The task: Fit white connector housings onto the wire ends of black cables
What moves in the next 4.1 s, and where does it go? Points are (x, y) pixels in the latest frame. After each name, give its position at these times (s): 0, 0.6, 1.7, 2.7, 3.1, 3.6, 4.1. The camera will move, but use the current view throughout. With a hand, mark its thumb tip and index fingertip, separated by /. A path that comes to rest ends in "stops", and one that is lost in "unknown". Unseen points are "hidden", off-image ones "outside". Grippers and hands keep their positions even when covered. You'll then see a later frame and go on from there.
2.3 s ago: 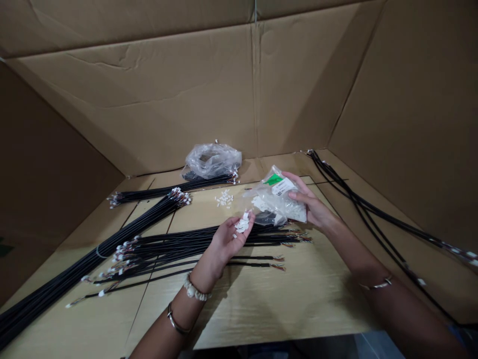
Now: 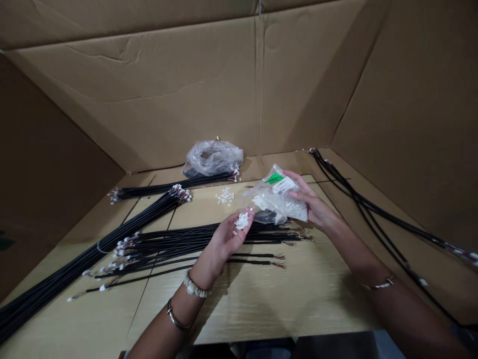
handful of white connector housings: (242, 220) (242, 221) (242, 223) (226, 226) stops
left hand: (241, 216)/(247, 208) (242, 217)/(243, 206) (243, 216)/(247, 207) (224, 207)/(217, 214) (223, 208)/(217, 215) (226, 208)/(218, 218) (227, 211)/(223, 212)
right hand: (286, 194)/(282, 174) (289, 192)/(284, 172) (290, 191)/(285, 171) (294, 185)/(285, 172) (293, 184)/(283, 174) (287, 189)/(278, 177) (291, 186)/(277, 179)

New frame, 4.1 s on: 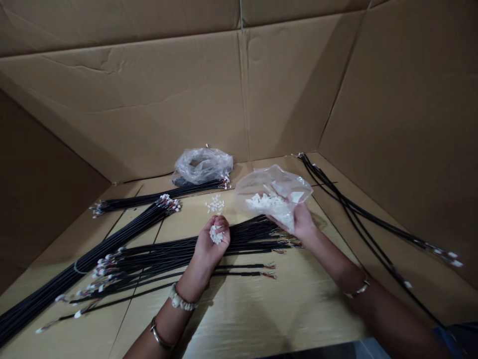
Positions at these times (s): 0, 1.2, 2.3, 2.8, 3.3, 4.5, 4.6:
left hand: (217, 220)/(211, 222) (219, 220)/(210, 228) (226, 223)/(219, 225) (222, 220)/(208, 232) (206, 217)/(204, 206) (204, 214)/(192, 229) (205, 214)/(193, 229)
right hand: (280, 193)/(265, 186) (278, 195)/(260, 193) (279, 196)/(265, 194) (278, 196)/(265, 194) (277, 199)/(261, 199) stops

